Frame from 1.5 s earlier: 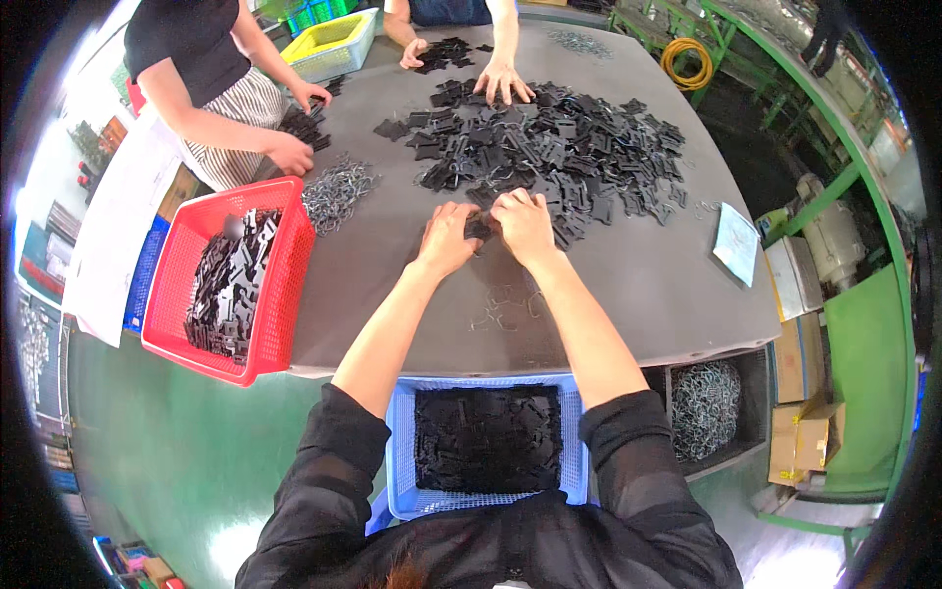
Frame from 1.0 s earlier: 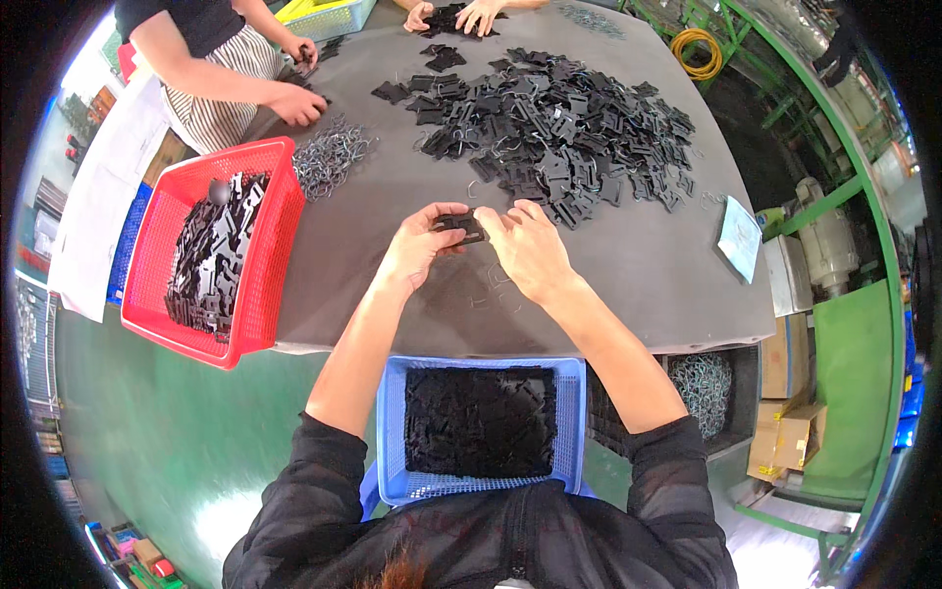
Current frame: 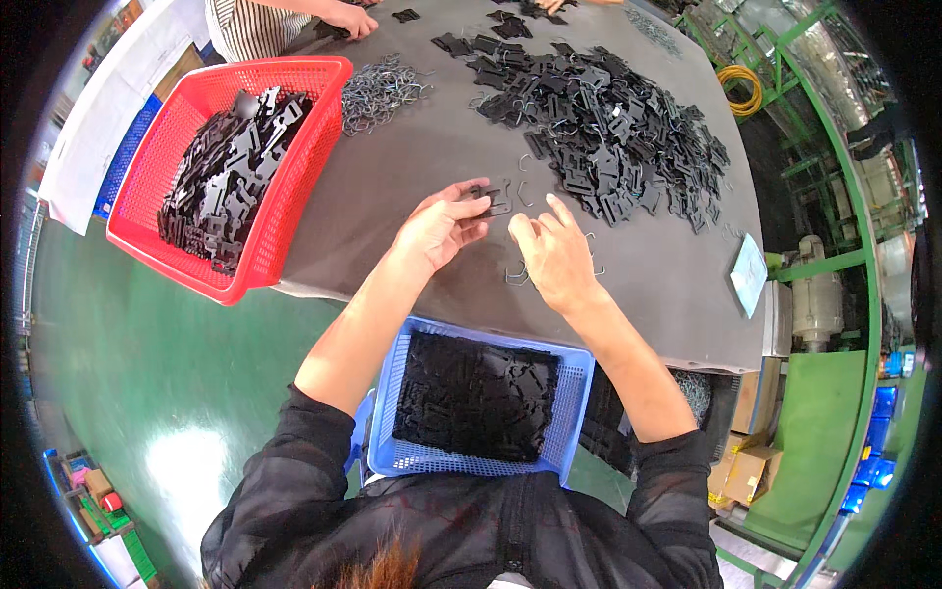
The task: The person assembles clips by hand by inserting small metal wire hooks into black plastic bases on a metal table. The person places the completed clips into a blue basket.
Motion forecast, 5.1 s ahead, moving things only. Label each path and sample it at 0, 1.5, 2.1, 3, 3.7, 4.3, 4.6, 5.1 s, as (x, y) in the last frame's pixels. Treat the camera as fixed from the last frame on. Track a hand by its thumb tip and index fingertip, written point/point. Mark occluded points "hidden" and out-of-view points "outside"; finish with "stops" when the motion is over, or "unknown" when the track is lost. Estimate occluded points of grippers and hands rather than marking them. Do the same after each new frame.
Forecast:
blue plastic basket: (478, 403) (478, 403) (460, 400) (228, 97) (201, 59) (575, 8) (697, 209) (706, 231)
load of black plastic pieces: (475, 398) (475, 398) (466, 398) (215, 103) (206, 157) (227, 169) stops
left hand: (484, 198)/(486, 180) (384, 368)/(374, 332) (347, 391)/(349, 326) (149, 109)/(152, 115) (143, 114)/(148, 108) (109, 112)/(92, 98) (432, 173)/(445, 143) (432, 160)/(449, 161)
right hand: (523, 239)/(523, 227) (699, 376)/(720, 368) (590, 436)/(599, 379) (251, 73)/outside (191, 100)/(134, 87) (667, 115)/(725, 90) (719, 293)/(737, 283) (526, 94)/(518, 73)

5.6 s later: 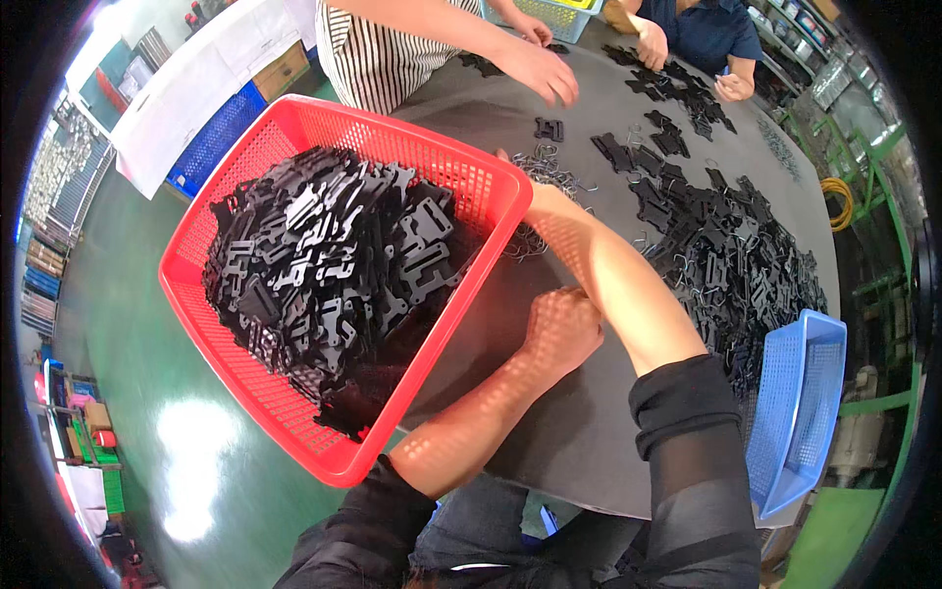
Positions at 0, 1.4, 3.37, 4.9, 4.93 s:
pile of metal wire hooks: (542, 199) (583, 306) (577, 277) (632, 409) (638, 412)
left hand: (592, 316)/(587, 311) (530, 229)/(522, 203) (641, 327)/(643, 303) (643, 357)/(640, 327) (647, 362)/(644, 332)
right hand: (460, 212)/(445, 178) (529, 249)/(508, 226) unknown

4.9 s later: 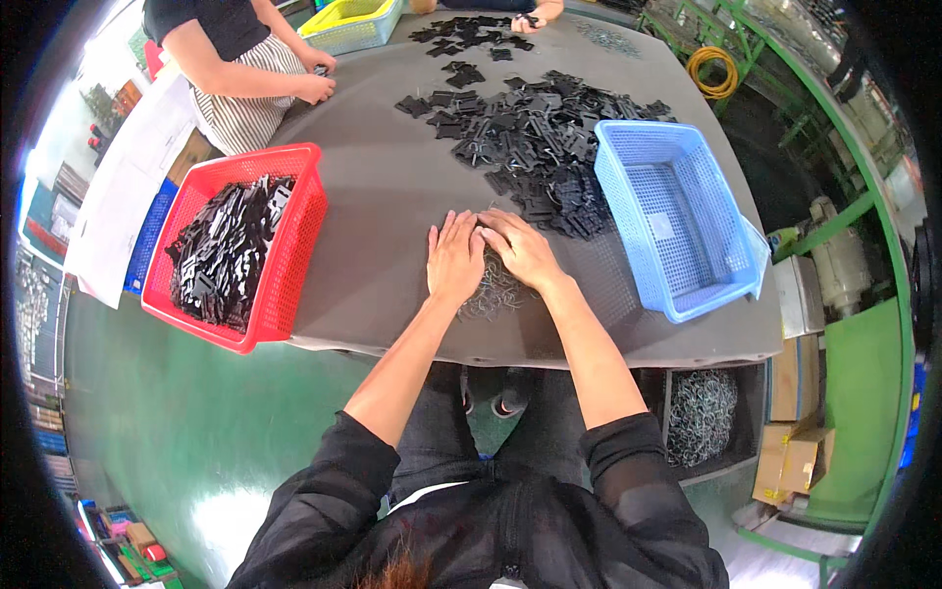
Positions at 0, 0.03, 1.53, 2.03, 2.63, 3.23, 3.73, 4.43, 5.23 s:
blue plastic basket: (677, 218) (677, 218) (500, 83) (797, 306) (508, 470) (493, 435) stops
pile of metal wire hooks: (493, 280) (500, 281) (531, 279) (531, 279) (531, 279) (531, 279) (543, 277) (724, 360) hidden
left hand: (476, 233)/(471, 215) (482, 235)/(476, 217) (500, 283)/(477, 240) (529, 246)/(506, 222) (412, 429)/(403, 374) (449, 295)/(450, 262) (530, 268)/(522, 239) (726, 351)/(727, 332) (587, 246)/(602, 215)
right hand: (485, 231)/(484, 215) (489, 233)/(489, 216) (551, 143)/(545, 125) (778, 400)/(792, 394) (554, 544)/(540, 534) (538, 404)/(565, 338) (514, 317)/(540, 262) (701, 377)/(731, 351) (718, 348)/(723, 337)

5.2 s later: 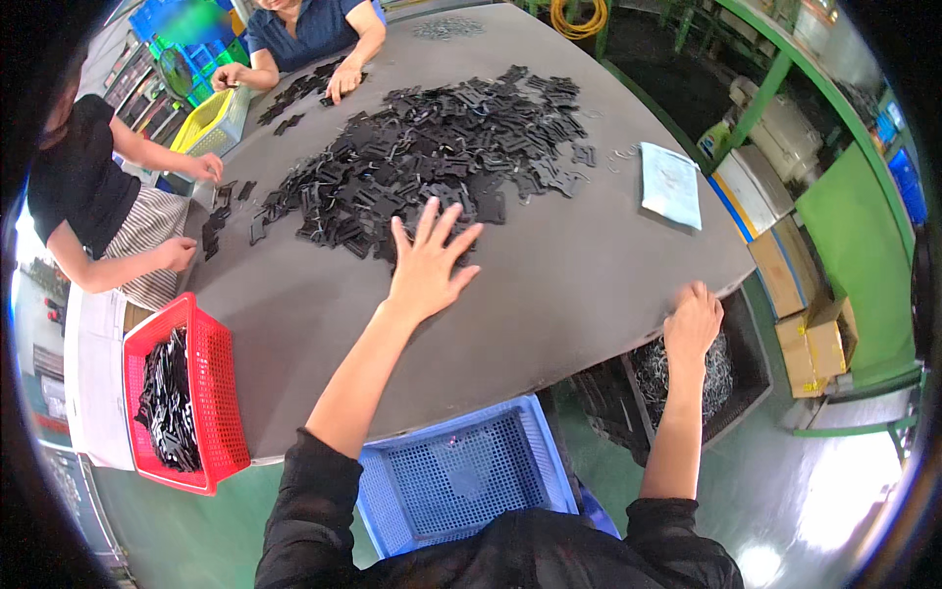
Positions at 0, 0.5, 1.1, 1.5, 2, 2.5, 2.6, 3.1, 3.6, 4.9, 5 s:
handful of black plastic pieces: (434, 243) (377, 264) (399, 258) (381, 310) (390, 286) (336, 286) (339, 305) (378, 323) (390, 333) (447, 457) (449, 470)
left hand: (473, 265)/(474, 226) (382, 280)/(394, 263) (381, 265)/(379, 240) (320, 339)/(311, 317) (353, 339)/(336, 314) (337, 343)/(319, 322) (325, 345)/(297, 324) (309, 335)/(292, 316) (348, 326)/(331, 296) (406, 414)/(415, 407) (391, 359)/(396, 349)
right hand: (675, 302)/(676, 288) (571, 138)/(593, 122) (430, 232)/(439, 202) (434, 248)/(430, 232) (466, 293)/(460, 270) (359, 304)/(347, 268) (367, 324)/(352, 291) (368, 299)/(357, 276) (395, 296)/(377, 277) (446, 410)/(441, 400) (436, 346)/(429, 337)

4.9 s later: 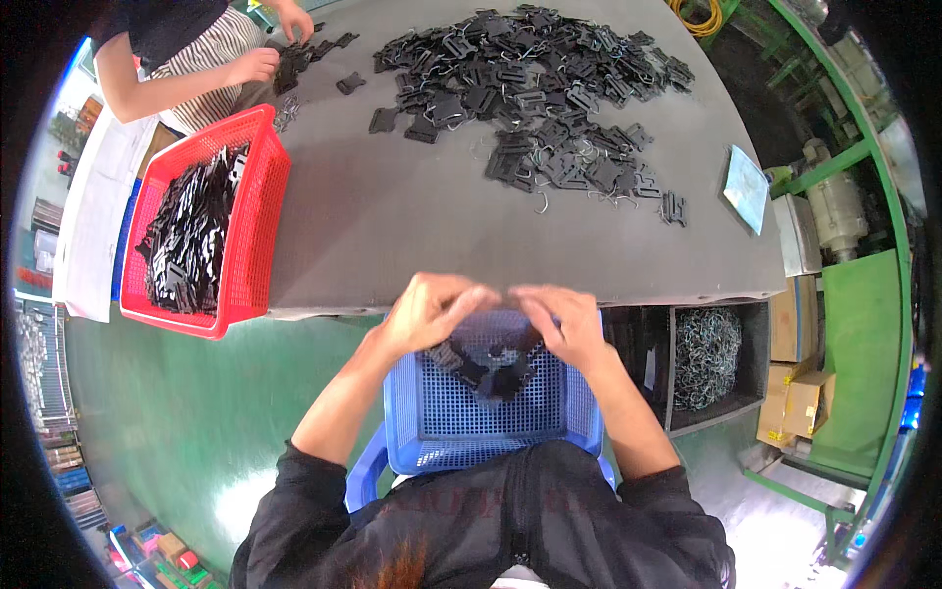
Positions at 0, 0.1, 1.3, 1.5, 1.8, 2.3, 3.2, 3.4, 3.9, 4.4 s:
bunch of black clips with hooks: (518, 162) (518, 162) (491, 193) (486, 189) (486, 184) (458, 185) (487, 198) (487, 198) (486, 204) (497, 186)
left hand: (483, 290)/(488, 288) (486, 229)/(491, 222) (467, 125)/(470, 93) (465, 122)/(476, 83) (456, 118)/(470, 94) (425, 137)/(433, 117) (465, 149)/(485, 117) (454, 145)/(463, 105) (455, 193)/(449, 176) (505, 187)/(503, 153)
right hand: (522, 298)/(519, 287) (534, 232)/(530, 220) (515, 190)/(526, 162) (513, 189)/(520, 164) (524, 193)/(526, 177) (475, 185)/(477, 167) (556, 148)/(551, 142) (565, 165)/(573, 144) (486, 158)/(495, 143) (519, 146)/(515, 142)

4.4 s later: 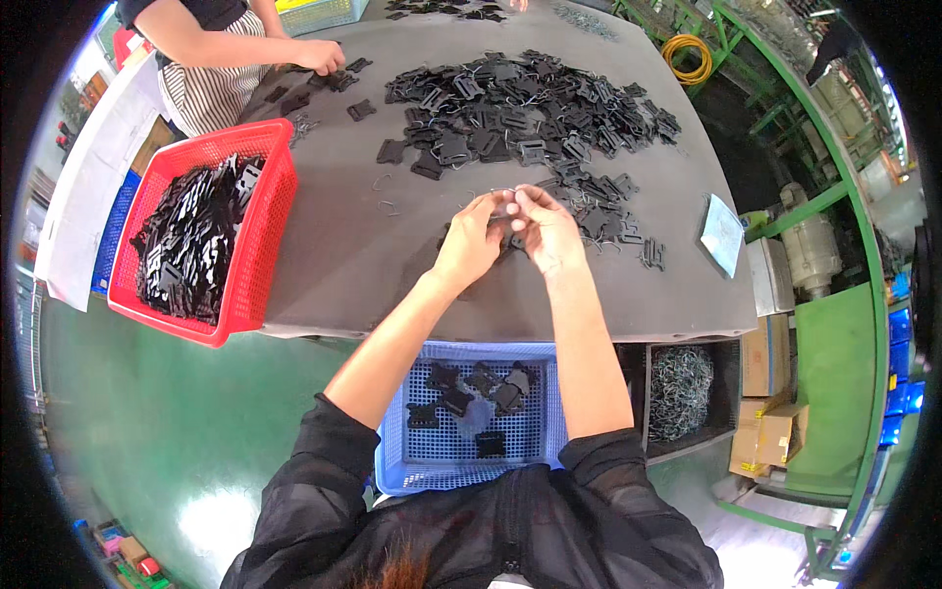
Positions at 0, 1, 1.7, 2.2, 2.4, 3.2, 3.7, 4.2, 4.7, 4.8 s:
bunch of black clips with hooks: (500, 228) (489, 245) (516, 372) hidden hidden hidden hidden hidden hidden hidden
left hand: (501, 229)/(502, 197) (484, 302)/(488, 276) (500, 297)/(506, 263) (532, 251)/(539, 221) (503, 232)/(506, 203) (421, 201)/(421, 175) (432, 210)/(427, 178) (433, 226)/(439, 205) (506, 277)/(505, 234) (533, 286)/(534, 243)
right hand: (518, 191)/(514, 188) (499, 218)/(508, 207) (525, 377)/(518, 353) (554, 264)/(572, 231) (533, 275)/(548, 239) (477, 345)/(471, 301) (488, 295)/(476, 282) (480, 360)/(471, 327) (551, 274)/(554, 255) (593, 259)/(598, 241)

